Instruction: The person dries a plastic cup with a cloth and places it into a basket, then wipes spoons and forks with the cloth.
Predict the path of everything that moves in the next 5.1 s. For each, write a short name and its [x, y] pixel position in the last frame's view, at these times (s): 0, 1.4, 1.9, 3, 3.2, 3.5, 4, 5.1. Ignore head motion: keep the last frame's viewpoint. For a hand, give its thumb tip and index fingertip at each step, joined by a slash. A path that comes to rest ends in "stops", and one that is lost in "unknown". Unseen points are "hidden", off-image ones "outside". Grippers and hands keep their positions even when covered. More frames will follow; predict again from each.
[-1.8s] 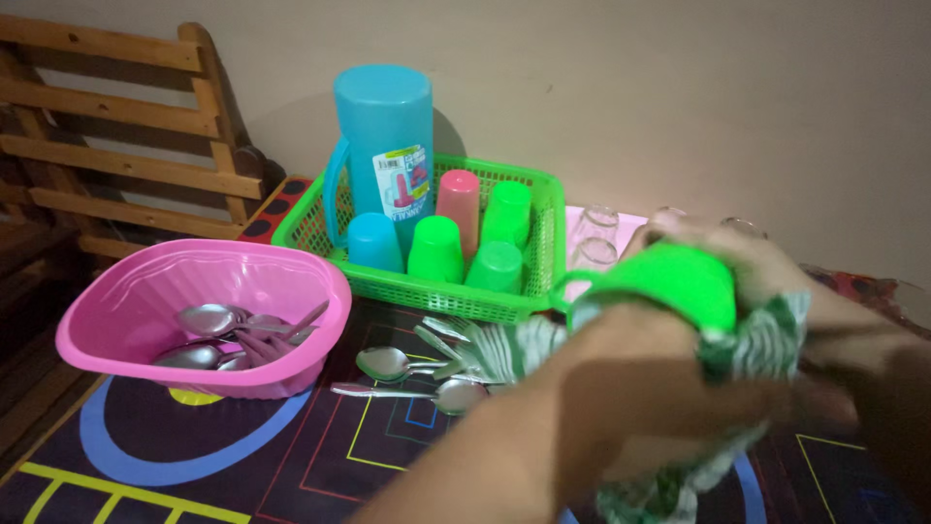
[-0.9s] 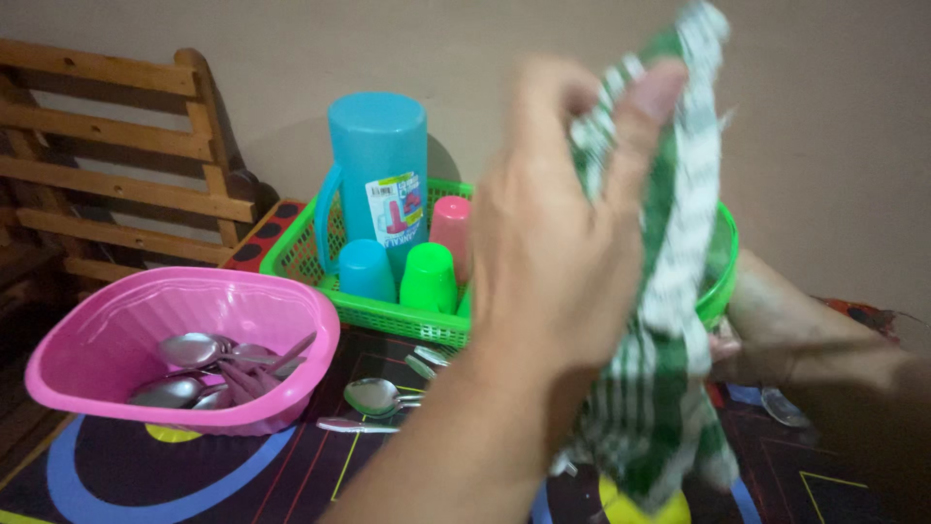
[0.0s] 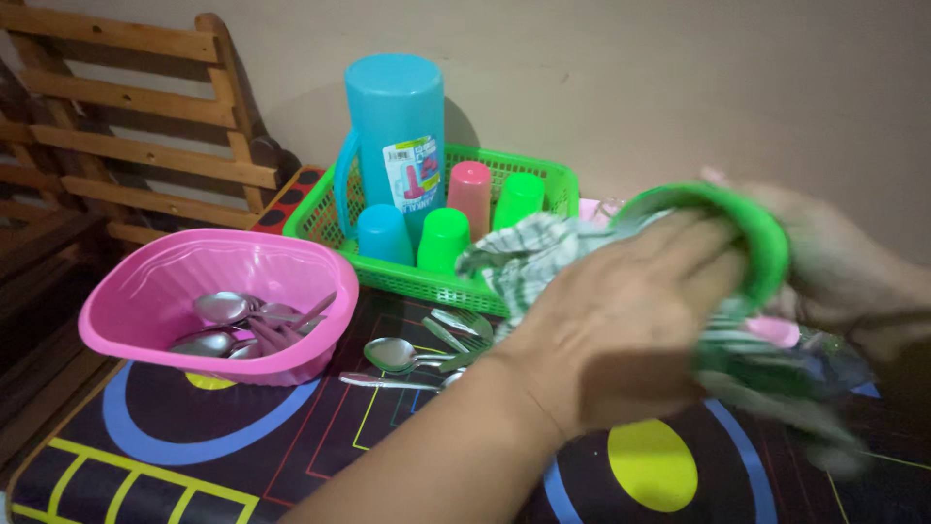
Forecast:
green plastic cup with handle: [727, 240] [667, 151] [619, 243] [474, 162] [453, 147] [458, 160] [468, 183] [468, 183]
green and white checked cloth: [560, 262] [637, 288] [454, 381] [402, 202] [403, 213] [393, 240] [440, 383] [513, 359]
left hand: [703, 351]/[759, 254] [574, 203]/[585, 192] [591, 327]/[555, 236] [476, 170]/[437, 144] [482, 175]/[430, 121] [474, 180]/[453, 143] [538, 340]/[510, 304] [604, 294]/[603, 249]
right hand: [715, 176]/[675, 230] [642, 194]/[748, 126] [628, 226]/[602, 236] [491, 164]/[468, 160] [498, 174]/[473, 171] [539, 196]/[510, 192] [553, 371]/[541, 340] [642, 246]/[657, 210]

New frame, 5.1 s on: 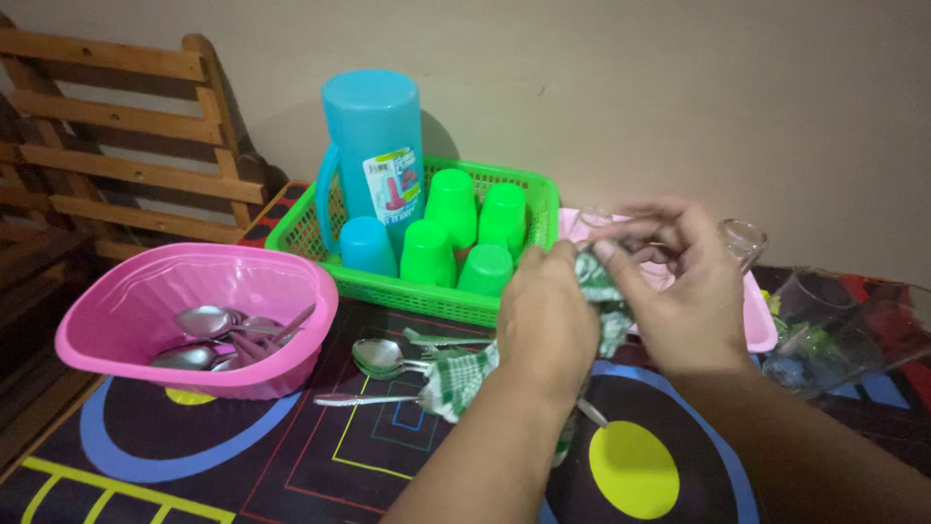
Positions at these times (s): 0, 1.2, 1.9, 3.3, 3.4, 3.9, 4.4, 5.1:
green and white checked cloth: [487, 364] [571, 273] [578, 296] [590, 288] [569, 302] [557, 295] [550, 320] [572, 288]
metal spoon: [628, 247] hidden hidden hidden [607, 252] [628, 251] [662, 259] [660, 239]
left hand: [573, 300]/[572, 257] [561, 183]/[544, 184] [571, 173]/[560, 187] [585, 190]/[576, 202] [582, 188]/[570, 204] [578, 213]/[569, 197] [595, 277]/[605, 249] [605, 256]/[615, 229]
right hand: [601, 253]/[615, 219] [617, 290]/[637, 318] [626, 269]/[647, 300] [624, 246]/[587, 281] [631, 248]/[595, 285] [677, 255]/[663, 299] [696, 262]/[677, 286] [716, 243]/[694, 266]

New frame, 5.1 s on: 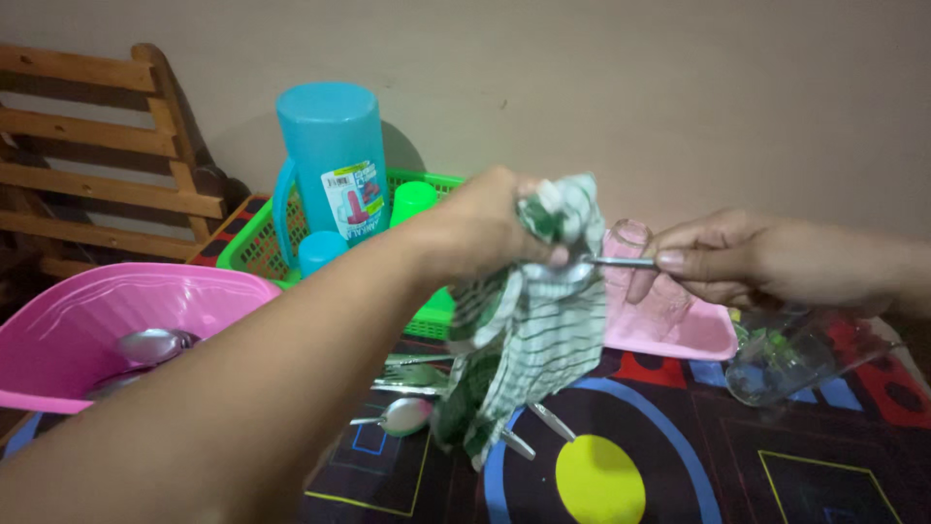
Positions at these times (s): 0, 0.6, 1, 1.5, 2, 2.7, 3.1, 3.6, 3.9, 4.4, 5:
green and white checked cloth: [531, 313] [546, 285] [550, 270] [576, 261] [560, 285] [516, 295] [582, 308] [570, 318] [567, 296] [543, 286] [616, 288]
metal spoon: [618, 262] [583, 202] [572, 227] [562, 194] [586, 211] [601, 229] [608, 206] [596, 240] [610, 230] [663, 233] [622, 151]
left hand: [563, 281]/[572, 254] [568, 129]/[554, 149] [536, 151]/[540, 181] [550, 155]/[556, 179] [593, 152]/[582, 186] [597, 185]/[588, 166] [597, 164]/[589, 179] [569, 155]/[562, 186] [595, 179]/[582, 180] [614, 261]/[612, 236] [632, 147]/[622, 171]
right hand: [670, 267]/[651, 288] [614, 224]/[579, 246] [601, 250]/[577, 279] [603, 244]/[579, 264] [629, 219]/[605, 258] [649, 243]/[637, 281] [642, 229]/[611, 264] [631, 250]/[603, 291] [653, 245]/[627, 281] [693, 237]/[702, 273] [652, 199]/[636, 233]

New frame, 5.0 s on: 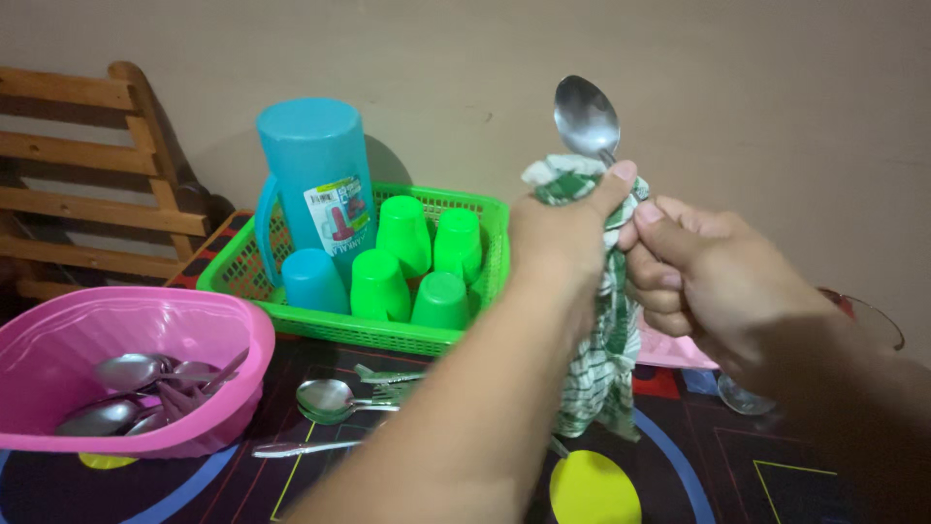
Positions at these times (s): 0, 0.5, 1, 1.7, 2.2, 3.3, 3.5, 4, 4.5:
green and white checked cloth: [607, 306] [574, 317] [633, 347] [623, 365] [648, 368] [548, 312] [570, 327] [498, 232] [557, 337]
metal spoon: [608, 163] [580, 215] [689, 182] [722, 143] [695, 186] [593, 269] [594, 275] [574, 278] [573, 258]
left hand: [619, 159]/[609, 184] [580, 144]/[586, 185] [691, 241]/[670, 243] [634, 265]/[624, 268] [629, 276]/[613, 285] [531, 172]/[523, 183] [603, 232]/[599, 270] [524, 197]/[526, 223] [546, 217]/[566, 250]
right hand: [641, 212]/[626, 248] [595, 262]/[586, 308] [683, 158]/[656, 186] [718, 134]/[667, 168] [696, 170]/[657, 193] [600, 272]/[588, 331] [591, 287]/[582, 341] [580, 290]/[594, 358] [560, 259]/[558, 305]

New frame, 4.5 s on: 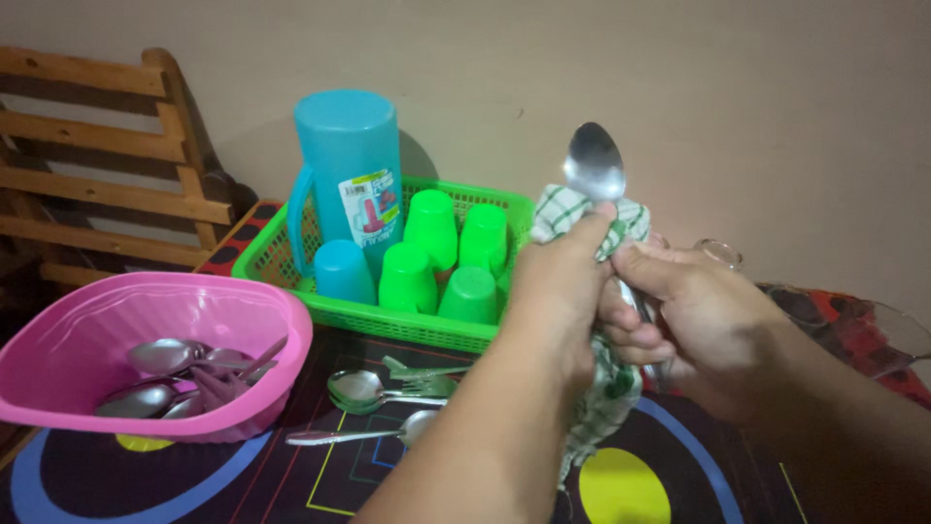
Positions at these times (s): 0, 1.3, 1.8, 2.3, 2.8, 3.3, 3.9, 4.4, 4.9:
green and white checked cloth: [604, 327] [444, 452] [440, 460] [449, 452] [461, 449] [467, 460] [498, 308] [527, 327] [546, 334]
metal spoon: [614, 247] [306, 344] [208, 364] stops
metal spoon: [386, 393] [386, 393] [386, 393] [386, 393] [406, 367] [414, 354] [521, 212] [566, 331] [591, 323]
left hand: [597, 204]/[615, 239] [332, 370]/[367, 381] [369, 374]/[377, 386] [388, 429]/[400, 420] [423, 441]/[419, 427] [430, 421]/[419, 429] [434, 242]/[508, 235] [524, 215]/[487, 228] [537, 228]/[514, 251]
right hand: [609, 247]/[606, 294] [354, 376]/[337, 377] [390, 385]/[386, 361] [391, 411]/[386, 383] [381, 385]/[402, 382] [409, 363]/[423, 360] [526, 231]/[513, 226] [548, 338]/[544, 346] [605, 324]/[587, 330]

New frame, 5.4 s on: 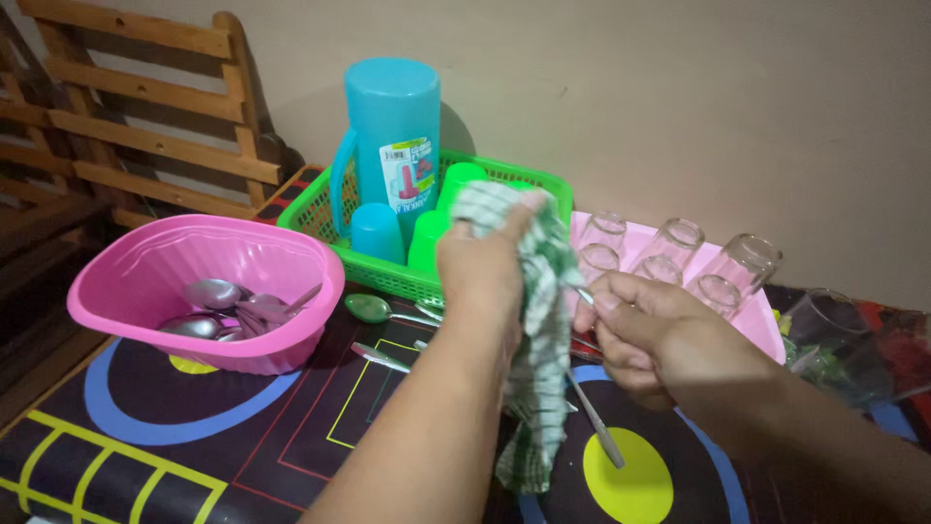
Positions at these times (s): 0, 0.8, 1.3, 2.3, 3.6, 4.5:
green and white checked cloth: [538, 327] [555, 319] [556, 294] [558, 279] [619, 303] [537, 221]
metal spoon: [585, 294] [625, 269] [664, 218] [629, 204] [611, 209] [599, 262]
left hand: [535, 197]/[522, 210] [571, 230]/[565, 232] [607, 209]/[594, 196] [598, 123]/[571, 135] [601, 168]/[611, 195] [506, 162]/[523, 200]
right hand: [599, 299]/[606, 329] [668, 285]/[649, 300] [708, 228]/[696, 250] [681, 237]/[662, 266] [652, 254]/[622, 271] [619, 281]/[615, 319]

